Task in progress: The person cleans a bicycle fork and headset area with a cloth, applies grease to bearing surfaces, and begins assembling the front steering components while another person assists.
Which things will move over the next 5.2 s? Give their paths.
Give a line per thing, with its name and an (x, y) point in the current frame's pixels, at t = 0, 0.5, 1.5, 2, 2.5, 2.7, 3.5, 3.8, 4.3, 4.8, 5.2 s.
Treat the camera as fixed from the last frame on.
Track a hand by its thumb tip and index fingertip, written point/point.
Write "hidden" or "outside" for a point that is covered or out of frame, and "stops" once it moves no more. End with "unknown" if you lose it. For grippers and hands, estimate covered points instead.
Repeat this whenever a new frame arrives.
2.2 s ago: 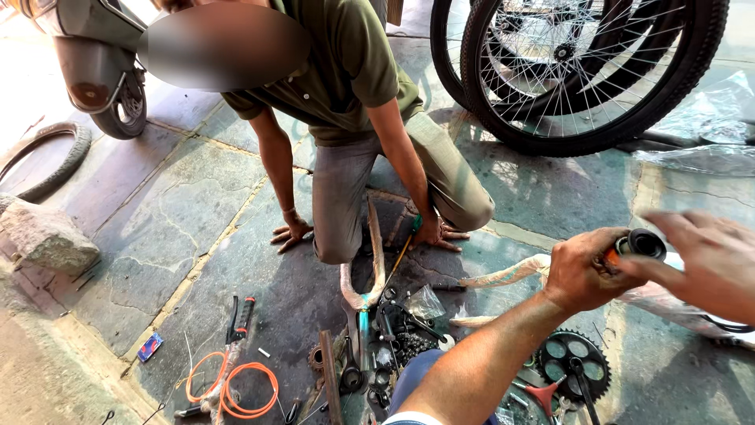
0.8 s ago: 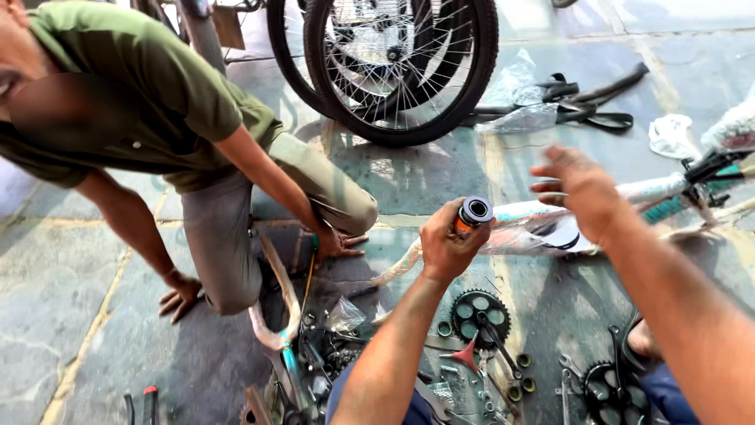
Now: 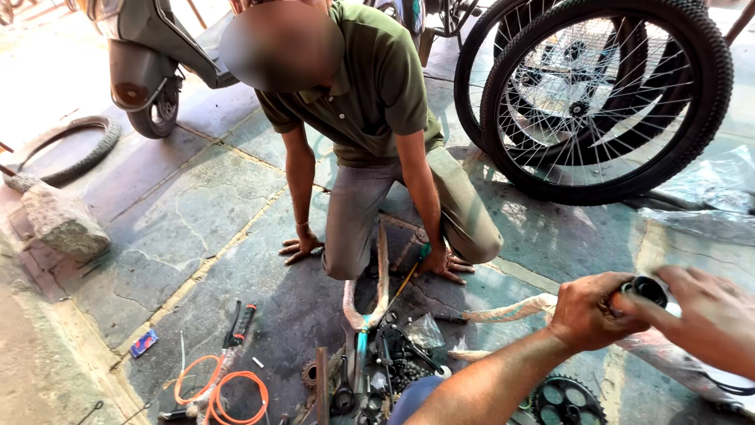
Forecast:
plastic-wrapped bicycle frame: (690, 366) (677, 365) outside (696, 377) (679, 365) (674, 365) (749, 382) outside outside outside (686, 367)
right hand: (626, 304)/(660, 282) (633, 310)/(649, 284) (619, 304)/(643, 288) (620, 306)/(654, 286) (628, 299)/(664, 295) (637, 312)/(663, 305) (625, 306)/(656, 291) (617, 300)/(648, 292) (617, 310)/(646, 279) (621, 308)/(661, 299) (630, 300)/(665, 295)

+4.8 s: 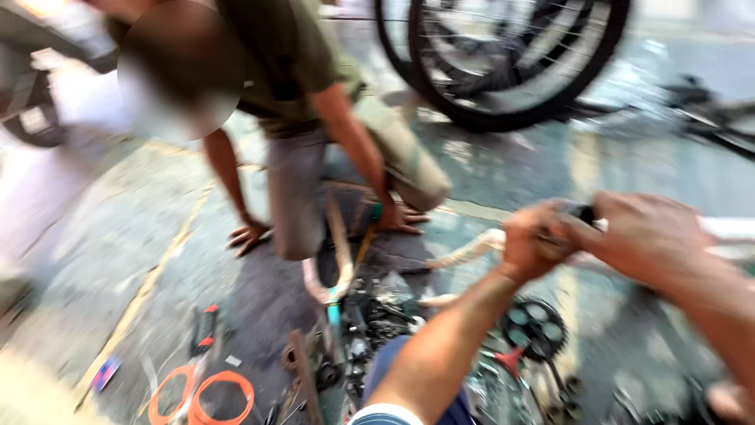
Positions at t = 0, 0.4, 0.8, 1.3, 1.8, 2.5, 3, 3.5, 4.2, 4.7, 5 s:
plastic-wrapped bicycle frame: (720, 248) (624, 271) (619, 268) (622, 273) (740, 243) outside outside (751, 245) (743, 245) outside outside
black threaded headset ring: (578, 216) (584, 210) (596, 213) (591, 216) (572, 221) (572, 220) (575, 223) (569, 224) (558, 219) (572, 221) (572, 218)
left hand: (584, 235)/(567, 218) (591, 235)/(571, 210) (598, 236)/(577, 209) (600, 239)/(577, 209) (587, 242)/(565, 208) (590, 243)/(566, 209) (590, 241)/(569, 212) (588, 241)/(563, 208) (573, 239)/(554, 214) (586, 244)/(562, 210) (586, 239)/(565, 208)
right hand: (562, 230)/(597, 212) (570, 219)/(600, 207) (576, 225)/(609, 209) (576, 229)/(605, 213) (555, 235)/(580, 209) (552, 230)/(595, 223) (557, 233)/(587, 215) (554, 239)/(579, 208) (547, 233)/(578, 220) (552, 233)/(579, 207) (552, 237)/(578, 208)

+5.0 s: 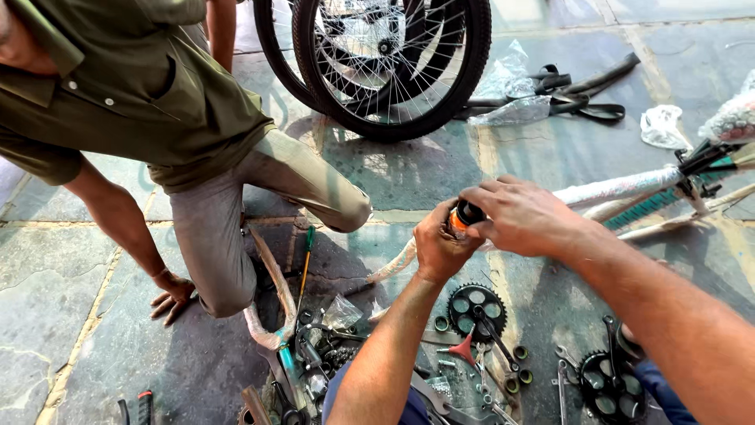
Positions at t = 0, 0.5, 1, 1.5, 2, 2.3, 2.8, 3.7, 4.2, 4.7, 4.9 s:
plastic-wrapped bicycle frame: (608, 198) (606, 204) (599, 208) (591, 206) (592, 208) (597, 209) (594, 209) (541, 216) (539, 219) (608, 220) (587, 213)
wrapped fork with threaded steerer: (399, 266) (398, 269) (396, 269) (395, 270) (399, 270) (400, 269) (396, 270) (408, 291) (399, 269) (403, 274) (401, 279)
left hand: (485, 227)/(462, 203) (482, 228)/(463, 205) (484, 231)/(461, 204) (481, 224)/(465, 206) (491, 228)/(467, 199) (492, 230)/(468, 203) (476, 224)/(460, 203) (491, 215)/(480, 203) (493, 208)/(476, 198) (510, 236)/(463, 189) (515, 254)/(446, 202)
right hand: (456, 232)/(473, 201) (452, 234)/(475, 205) (453, 223)/(485, 214) (458, 228)/(476, 206) (459, 224)/(484, 207) (462, 228)/(488, 211) (450, 221)/(482, 216) (411, 283)/(418, 274) (415, 276)/(418, 262) stops

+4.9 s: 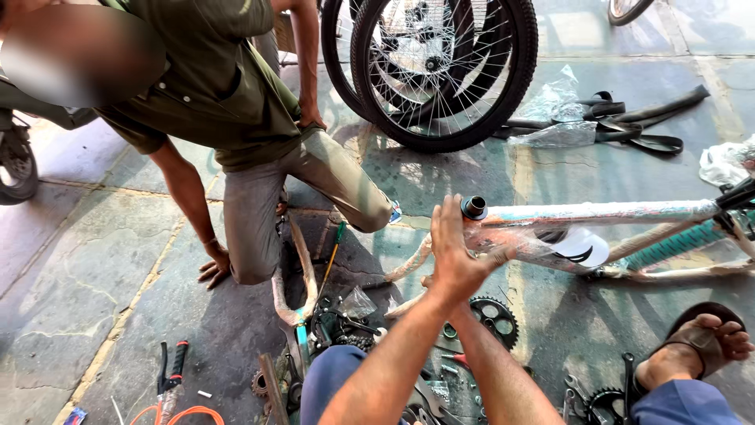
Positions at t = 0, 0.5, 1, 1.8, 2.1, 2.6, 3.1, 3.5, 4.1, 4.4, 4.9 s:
plastic-wrapped bicycle frame: (613, 230) (619, 233) (614, 229) (595, 228) (587, 228) (589, 232) (590, 232) (581, 231) (585, 229) (593, 231) (521, 221)
wrapped fork with threaded steerer: (413, 274) (410, 274) (417, 292) (390, 268) (386, 270) (384, 276) (383, 277) (378, 276) (381, 275) (385, 271) (396, 267)
left hand: (515, 255)/(454, 198) (513, 244)/(472, 176) (477, 251)/(446, 194) (458, 240)/(419, 190) (457, 240)/(416, 191) (451, 243)/(415, 198) (446, 245)/(412, 202) (451, 247)/(411, 199) (452, 247)/(413, 200) (456, 249)/(416, 197) (465, 249)/(427, 197)
right hand: (423, 272)/(434, 254) (421, 274)/(434, 252) (422, 270)/(435, 249) (514, 230)/(500, 203) (470, 250)/(517, 197) (447, 269)/(453, 207) (437, 262)/(443, 204) (475, 254)/(462, 205) (481, 258)/(439, 238) (485, 260)/(481, 200) (476, 252)/(482, 208)

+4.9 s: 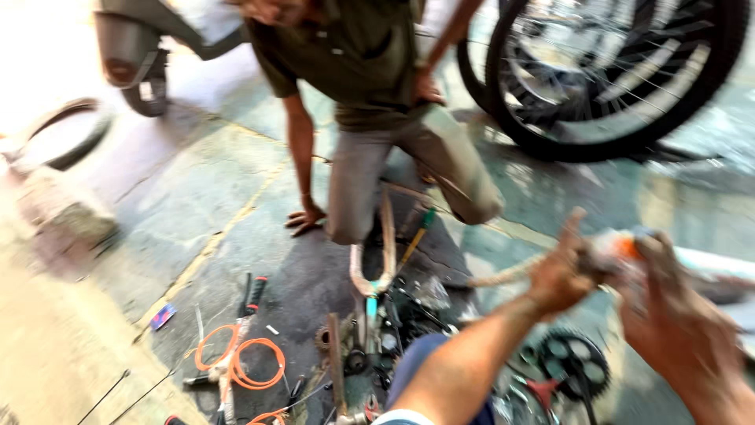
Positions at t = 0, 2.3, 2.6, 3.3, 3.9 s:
plastic-wrapped bicycle frame: (702, 272) (647, 271) (728, 287) (676, 289) (649, 235)
wrapped fork with threaded steerer: (513, 277) (521, 291) (511, 271) (510, 275) hidden
left hand: (607, 282)/(574, 212) (586, 288)/(577, 246) (580, 289)/(567, 244) (594, 284)/(557, 223) (576, 271)/(557, 214)
right hand: (636, 292)/(666, 244) (663, 281)/(682, 238) (664, 357)/(691, 329) outside outside

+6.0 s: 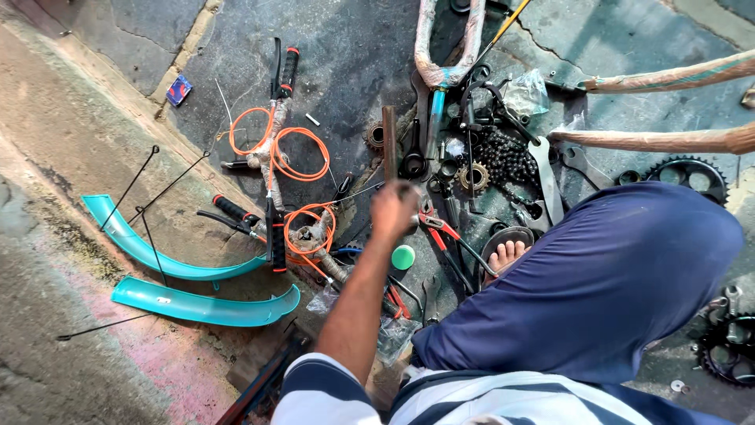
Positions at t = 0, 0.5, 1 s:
left hand: (421, 194)/(413, 185) (441, 219)/(412, 215) (448, 162)/(431, 135)

